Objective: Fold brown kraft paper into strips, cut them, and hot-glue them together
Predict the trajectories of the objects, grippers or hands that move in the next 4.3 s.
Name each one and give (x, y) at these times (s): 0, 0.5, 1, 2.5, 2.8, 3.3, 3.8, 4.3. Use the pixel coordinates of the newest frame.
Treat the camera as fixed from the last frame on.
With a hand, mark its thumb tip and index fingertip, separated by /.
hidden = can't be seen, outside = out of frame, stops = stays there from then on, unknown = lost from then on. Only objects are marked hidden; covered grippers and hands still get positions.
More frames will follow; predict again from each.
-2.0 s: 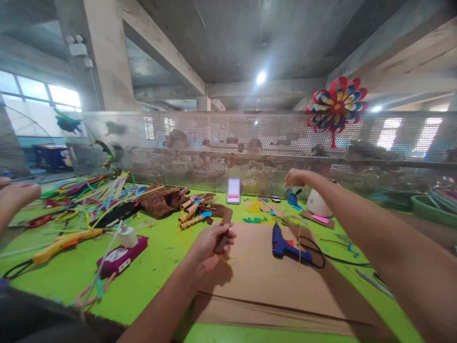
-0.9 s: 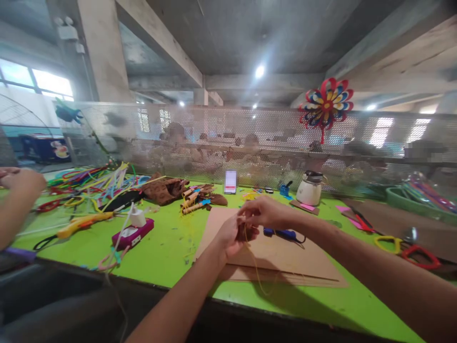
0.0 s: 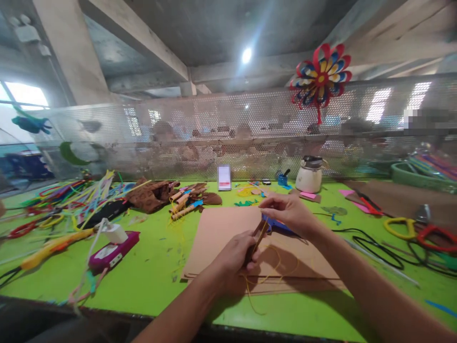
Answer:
folded brown kraft paper strip: (256, 241) (257, 239) (253, 240) (221, 226) (221, 228) (222, 231) (242, 238) (251, 243)
thin yellow string: (257, 272) (264, 268) (262, 272) (229, 235) (225, 243) (226, 249) (243, 275) (250, 275)
left hand: (260, 240)/(267, 239) (261, 235)/(268, 240) (258, 231)/(265, 236) (219, 217)/(222, 216) (221, 221)/(223, 218) (222, 223)/(225, 220) (243, 230)/(251, 233) (254, 231)/(264, 242)
right hand: (261, 212)/(259, 213) (262, 211)/(258, 210) (257, 216)/(256, 216) (241, 243)/(236, 246) (234, 261)/(230, 264) (237, 263)/(239, 276) (254, 214)/(251, 208) (262, 215)/(257, 228)

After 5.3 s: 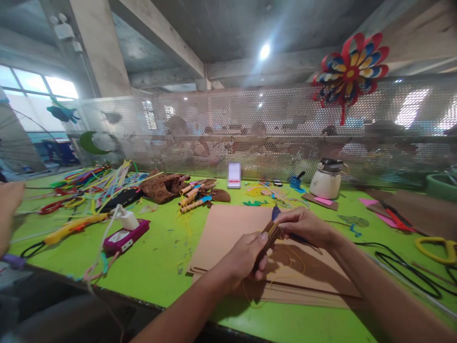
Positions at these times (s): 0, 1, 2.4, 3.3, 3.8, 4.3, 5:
folded brown kraft paper strip: (264, 246) (261, 246) (234, 214) (242, 209) (241, 213) (219, 201) (244, 196)
thin yellow string: (263, 276) (268, 269) (250, 259) (256, 247) (256, 247) (243, 247) (245, 248)
blue hot glue gun: (277, 214) hidden (277, 224) (289, 208) (283, 214) (295, 207) (271, 229)
left hand: (269, 233)/(276, 250) (269, 233)/(275, 244) (238, 215)/(241, 218) (247, 212)/(248, 216) (246, 215)/(247, 218) (227, 203)/(227, 206) (248, 203)/(251, 204)
right hand: (278, 231)/(272, 232) (262, 223)/(270, 236) (288, 230)/(286, 229) (292, 208)/(285, 226) (285, 214)/(282, 233) (298, 203)/(288, 213) (279, 224)/(264, 239)

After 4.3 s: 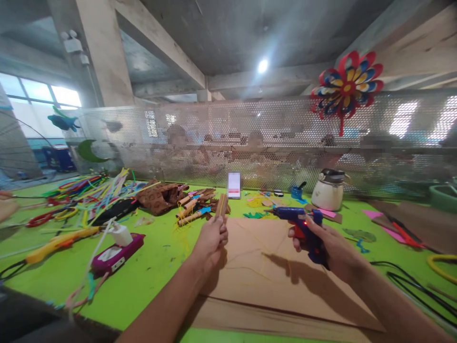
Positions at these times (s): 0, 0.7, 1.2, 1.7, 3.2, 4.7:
folded brown kraft paper strip: (220, 214) (247, 210) (235, 216) (248, 229) (251, 233) (253, 231)
thin yellow string: (246, 267) (249, 270) (248, 269) (256, 269) stops
blue hot glue gun: (302, 223) (278, 249) (299, 225) (301, 225) (301, 222) (303, 220)
left hand: (228, 216)/(228, 219) (251, 218)/(254, 219) (241, 220)/(244, 222) (253, 231)/(254, 236) (256, 234)/(258, 242) (256, 236)/(258, 242)
right hand: (305, 219)/(294, 229) (286, 243)/(269, 260) (305, 222)/(291, 228) (303, 225)/(293, 237) (303, 222)/(301, 239) (304, 220)/(302, 238)

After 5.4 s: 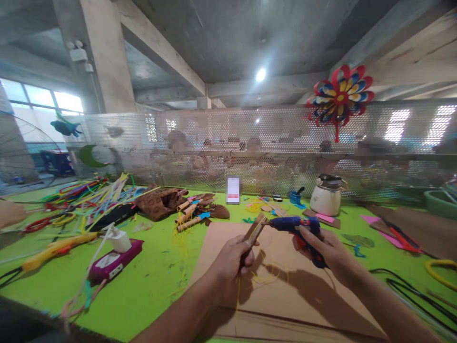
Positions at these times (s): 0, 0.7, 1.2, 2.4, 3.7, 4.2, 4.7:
thin yellow string: (258, 277) (258, 279) (259, 280) (261, 279) (263, 279) (265, 280) (267, 282)
blue hot glue gun: (298, 230) (297, 232) (294, 234) (294, 234) (292, 240) (307, 223) (304, 229)
right hand: (301, 229)/(299, 250) (299, 232)/(302, 254) (297, 234)/(301, 257) (294, 238)/(300, 261) (294, 240)/(299, 260) (303, 225)/(305, 232) unknown

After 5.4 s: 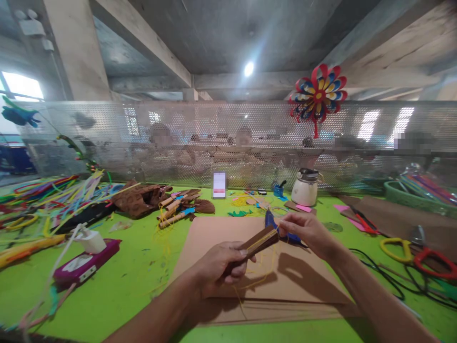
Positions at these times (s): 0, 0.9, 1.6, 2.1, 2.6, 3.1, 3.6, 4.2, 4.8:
folded brown kraft paper strip: (254, 246) (252, 244) (244, 228) (246, 235) (258, 249) (259, 253) (253, 248) (251, 244) (253, 242)
thin yellow string: (258, 274) (256, 274) (243, 268) (252, 271) (255, 276) (253, 278) (254, 278) (256, 271) (257, 274)
left hand: (250, 254)/(253, 261) (248, 251)/(253, 259) (244, 239)/(250, 240) (246, 245)/(250, 252) (251, 264)/(254, 269) (245, 254)/(254, 266) (252, 248)/(250, 265) (251, 247)/(249, 257) (250, 247)/(246, 259)
right hand: (281, 223)/(283, 233) (277, 228)/(282, 238) (253, 245)/(251, 255) (264, 249)/(261, 259) (267, 255)/(259, 237) (267, 251)/(266, 255) (262, 243)/(262, 243) (258, 235)/(260, 227) (265, 224)/(259, 225)

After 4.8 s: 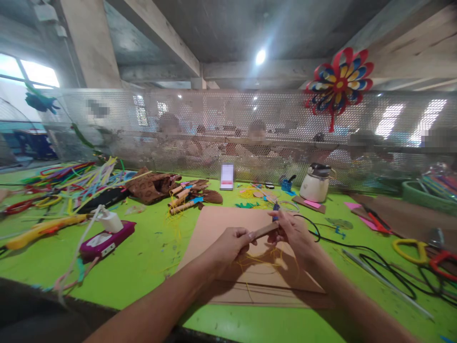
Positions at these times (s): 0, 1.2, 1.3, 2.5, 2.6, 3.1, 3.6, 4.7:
folded brown kraft paper strip: (261, 232) (262, 247) (262, 249) (252, 238) (251, 238) (257, 240) (258, 243) (250, 231)
thin yellow string: (264, 261) (275, 264) (274, 263) (256, 268) (256, 267) (254, 269) (255, 269) (262, 262)
left hand: (258, 236)/(253, 247) (263, 242)/(263, 256) (265, 242)/(261, 257) (255, 230)/(256, 233) (255, 228)/(256, 231) (260, 232)/(261, 235) (262, 236)/(267, 236) (252, 224)/(254, 226)
right hand: (274, 215)/(267, 216) (267, 230)/(264, 222) (266, 231)/(263, 223) (255, 244)/(250, 222) (256, 244)/(251, 221) (258, 243)/(257, 216) (258, 245)/(257, 218) (263, 228)/(258, 221)

